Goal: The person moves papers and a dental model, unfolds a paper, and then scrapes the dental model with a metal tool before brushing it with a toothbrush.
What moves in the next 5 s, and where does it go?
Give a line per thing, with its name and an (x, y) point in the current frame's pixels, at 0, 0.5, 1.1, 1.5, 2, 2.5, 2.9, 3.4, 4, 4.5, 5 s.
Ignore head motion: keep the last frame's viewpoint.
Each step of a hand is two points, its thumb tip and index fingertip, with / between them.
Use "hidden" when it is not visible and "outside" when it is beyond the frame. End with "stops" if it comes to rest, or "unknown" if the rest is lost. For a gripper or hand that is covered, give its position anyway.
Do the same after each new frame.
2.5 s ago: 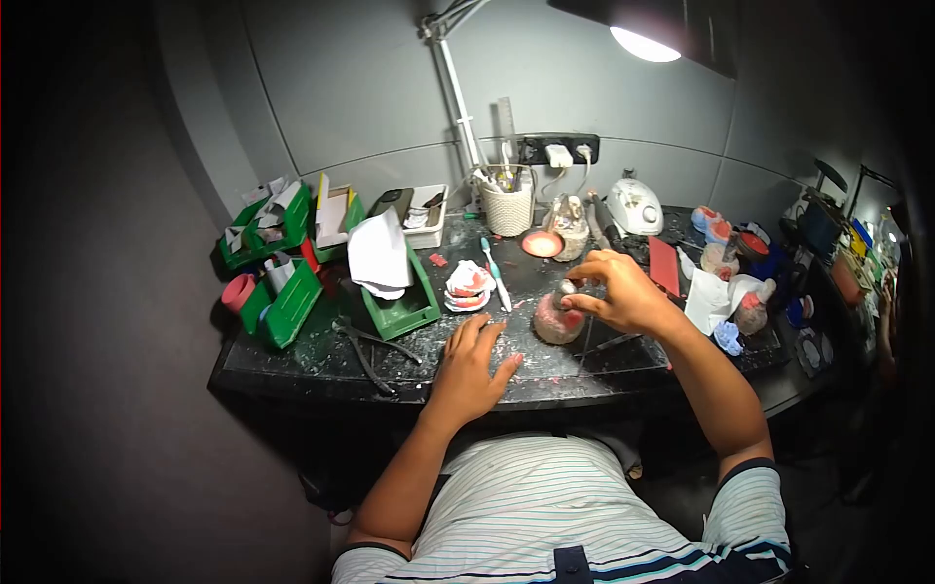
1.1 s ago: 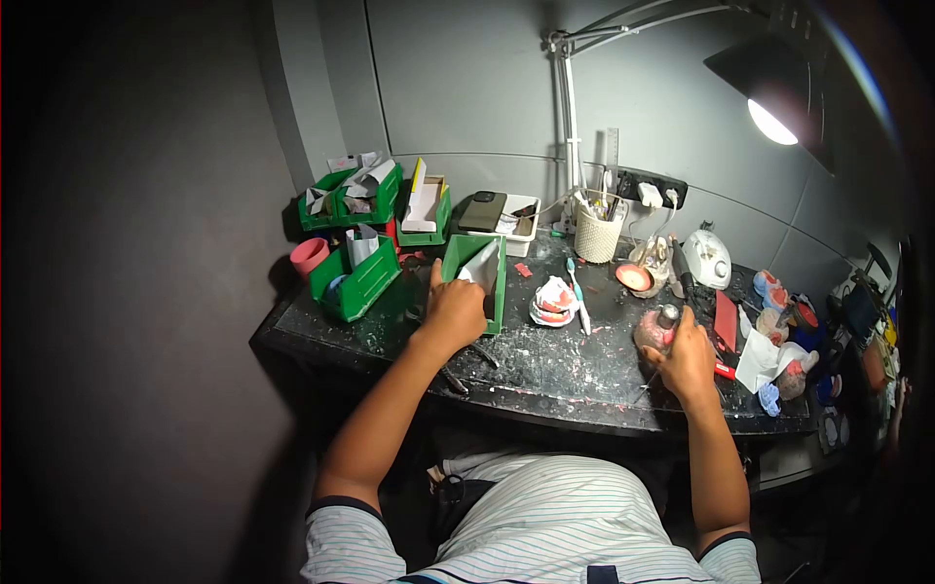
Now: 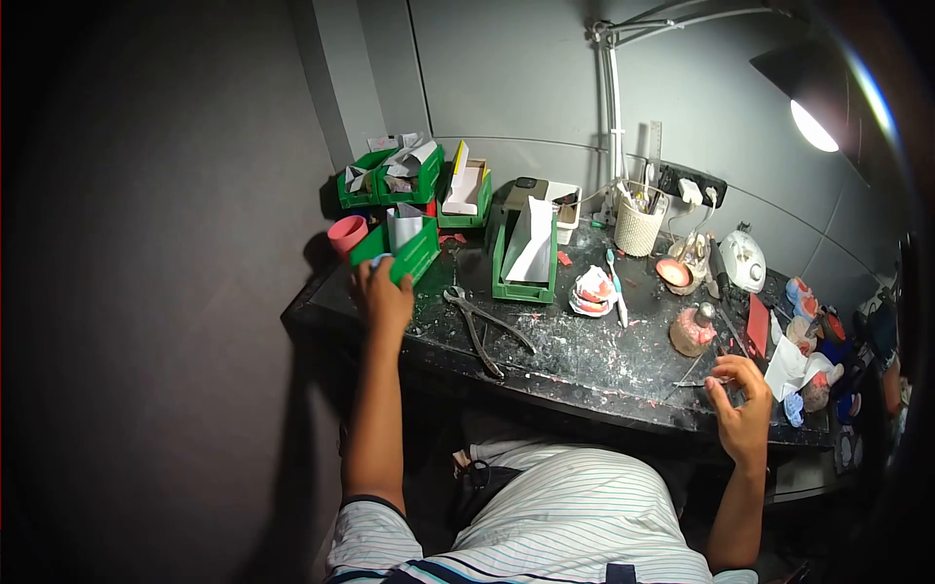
bright green plastic bin: (399, 251) (430, 281) stops
stapled paper forms: (405, 226) (420, 243) (628, 385) (662, 373) (643, 420) (635, 435) (626, 447) (643, 448) (619, 426) (593, 405) (593, 404)
left hand: (406, 278)/(388, 261) (425, 247)/(403, 231) (602, 450)/(600, 445) (599, 415)/(612, 407) (598, 440)/(634, 402) (580, 440)/(638, 418) (600, 461)/(645, 422) (614, 454)/(631, 452) (590, 391)/(589, 376) (561, 357)/(561, 342) (560, 363)/(561, 345)
right hand: (712, 383)/(719, 375) (679, 400)/(689, 386) (640, 477)/(649, 391) (686, 404)/(676, 395) (670, 416)/(661, 411) (666, 417)/(655, 408) (649, 433)/(637, 422) (669, 398)/(650, 399) (632, 450)/(650, 381) (623, 459)/(642, 386) (623, 456)/(640, 390)

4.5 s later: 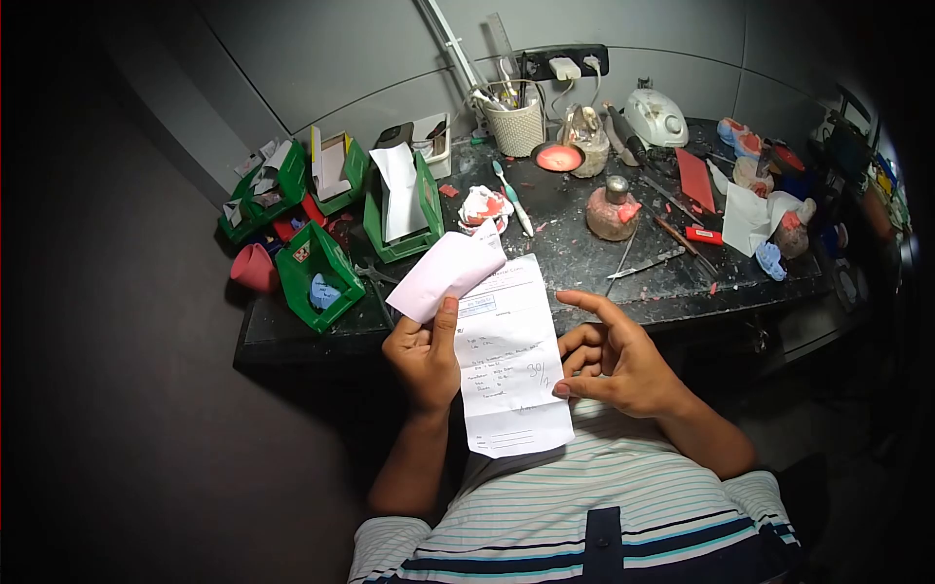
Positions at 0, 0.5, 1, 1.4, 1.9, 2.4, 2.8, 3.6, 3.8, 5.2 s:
stapled paper forms: (500, 345) (499, 342) (199, 292) (180, 308) (252, 259) (309, 255) (312, 254) (320, 263) (328, 255) (328, 255)
white dental model with blue base: (323, 292) (323, 292) (323, 292) (324, 282) (326, 261) (504, 278) (563, 299) (567, 316) (536, 330) (536, 354)
flat metal scalpel: (647, 263) (647, 263) (647, 263) (647, 263) (647, 263) (647, 263) (647, 263) (647, 263) (647, 263) (680, 291)
left hand: (450, 303)/(446, 287) (455, 308)/(451, 289) (210, 314)/(197, 311) (187, 334)/(163, 297) (264, 269)/(251, 257) (329, 261)/(319, 284) (320, 271)/(305, 239) (331, 267)/(309, 244) (361, 269)/(343, 240) (563, 427)/(511, 299)
right hand: (560, 392)/(557, 300) (560, 388)/(555, 305) (432, 344)/(419, 308) (325, 307)/(321, 279) (319, 288)/(312, 247) (557, 311)/(480, 224) (626, 333)/(538, 227) (625, 342)/(536, 250) (584, 357)/(520, 268) (684, 302)/(650, 255)

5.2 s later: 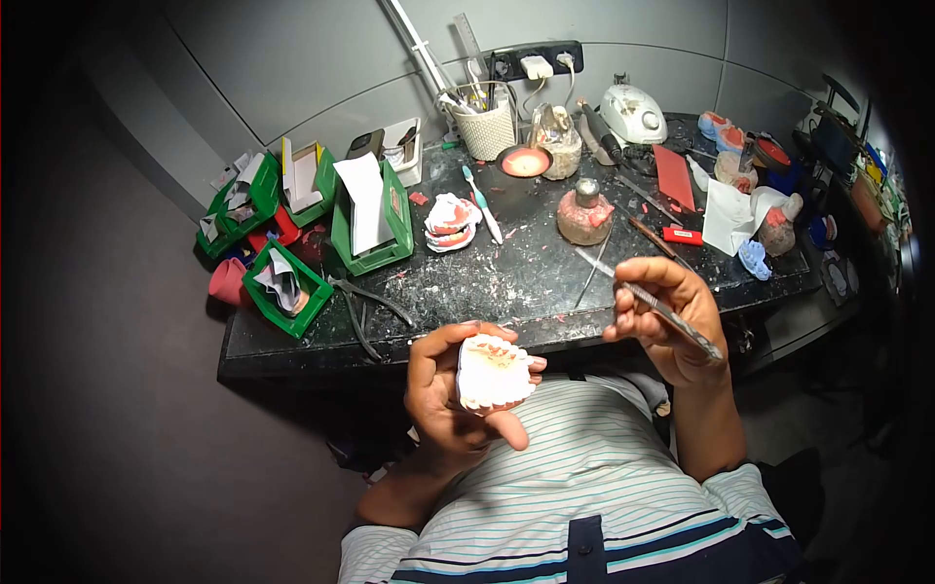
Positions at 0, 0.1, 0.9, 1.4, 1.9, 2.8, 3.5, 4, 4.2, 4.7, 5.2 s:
white dental model with blue base: (492, 374) (499, 380) (500, 390) (508, 397) (508, 394) (492, 366) (497, 388) (452, 329) (460, 354) (503, 397) (506, 399)
flat metal scalpel: (650, 302) (663, 306) (630, 365) (627, 386) (624, 381) (613, 412) (610, 426) (621, 341) (618, 348) (610, 379) (612, 382)
left hand: (517, 451)/(467, 317) (536, 458)/(469, 329) (559, 422)/(487, 349) (547, 399)/(498, 374) (547, 393)/(500, 369) (494, 412)/(478, 307) (540, 450)/(480, 336) (427, 330)/(449, 290) (495, 395)/(447, 314) (563, 445)/(493, 351) (563, 436)/(496, 354)
right hand: (651, 317)/(615, 265) (648, 322)/(614, 288) (599, 371)/(574, 364) (574, 390)/(563, 380) (572, 385)/(557, 378) (564, 426)/(566, 399) (554, 431)/(551, 414) (591, 338)/(577, 317) (582, 348)/(569, 332) (571, 384)/(554, 377) (566, 383)/(552, 379)

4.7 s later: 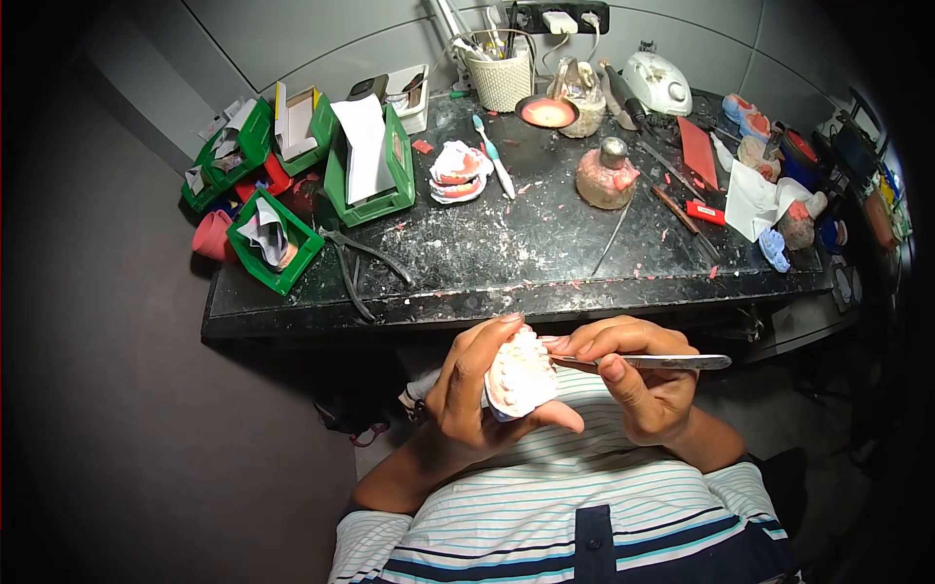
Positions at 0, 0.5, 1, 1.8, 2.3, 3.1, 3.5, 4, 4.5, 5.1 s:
flat metal scalpel: (643, 362) (642, 365) (638, 353) (632, 347) (638, 346) (628, 345) stops
left hand: (580, 430)/(512, 320) (580, 421)/(514, 324) (574, 421)/(513, 326) (577, 419)/(510, 323) (575, 433)/(518, 323) (579, 412)/(520, 318) (575, 410)/(516, 323) (576, 395)/(514, 318) stops
right hand: (600, 365)/(580, 355) (592, 362)/(577, 357) (588, 356)/(572, 352) (590, 347)/(568, 343) (596, 347)/(577, 347) (588, 342)/(568, 340) (588, 346)/(567, 345) (581, 344)/(559, 341) stops

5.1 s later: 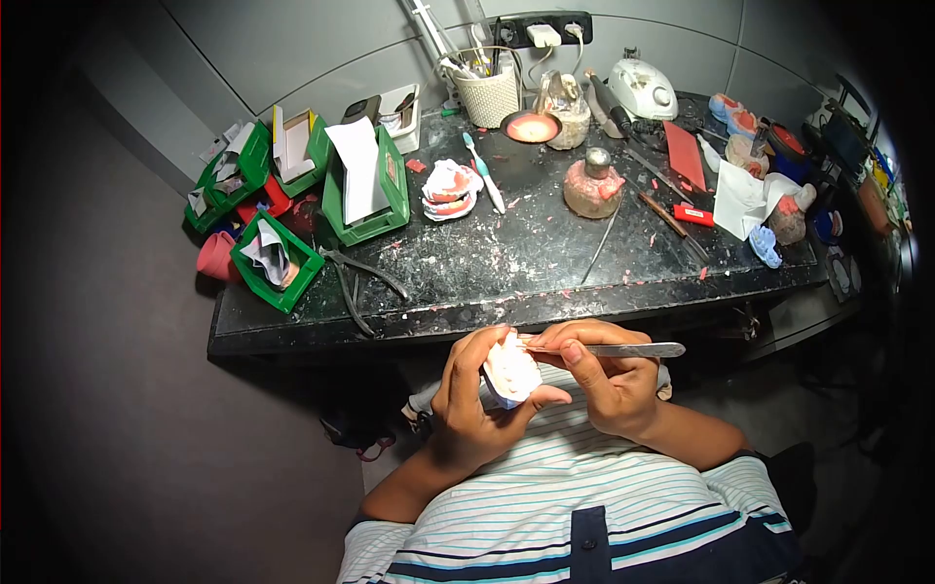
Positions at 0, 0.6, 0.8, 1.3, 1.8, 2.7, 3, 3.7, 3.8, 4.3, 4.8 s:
flat metal scalpel: (606, 350) (609, 349) (612, 350) (614, 351) (618, 351) (625, 352) (624, 352) (623, 351) (624, 352) (616, 352) (613, 353)
left hand: (563, 397)/(499, 329) (563, 412)/(497, 325) (561, 415)/(503, 325) (557, 424)/(506, 322) (558, 422)/(506, 322) (529, 430)/(499, 313) (459, 411)/(498, 327) (448, 408)/(509, 338) (444, 406)/(510, 338) (419, 359)/(511, 347) (426, 358)/(511, 349)

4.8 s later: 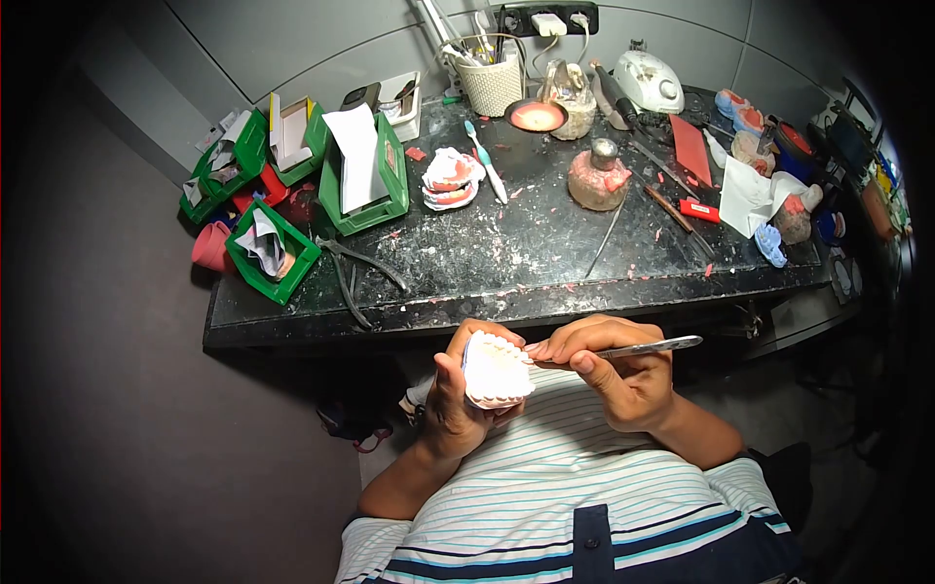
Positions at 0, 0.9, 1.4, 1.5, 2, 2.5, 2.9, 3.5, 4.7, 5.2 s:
white dental model with blue base: (497, 369) (497, 368) (497, 366) (495, 366) (498, 395) (502, 377) (513, 375) stops
flat metal scalpel: (619, 352) (617, 354) (619, 359) (622, 359) (640, 373) (629, 371) (621, 363) (617, 355) stops
left hand: (426, 355)/(513, 345) (449, 337)/(517, 345) (458, 325)/(521, 344) (455, 323)/(519, 348) (435, 366)/(515, 361) (445, 353)/(515, 349) (494, 388)/(510, 332) (485, 376)/(507, 331) (456, 341)/(516, 340) (455, 346)/(512, 336)
right hand: (572, 358)/(555, 355) (572, 361)/(555, 358) (573, 366)/(557, 360) (573, 367)/(558, 364) (591, 385)/(574, 383) (568, 378)/(560, 366) (571, 361)/(557, 353) (575, 352)/(557, 348) stops

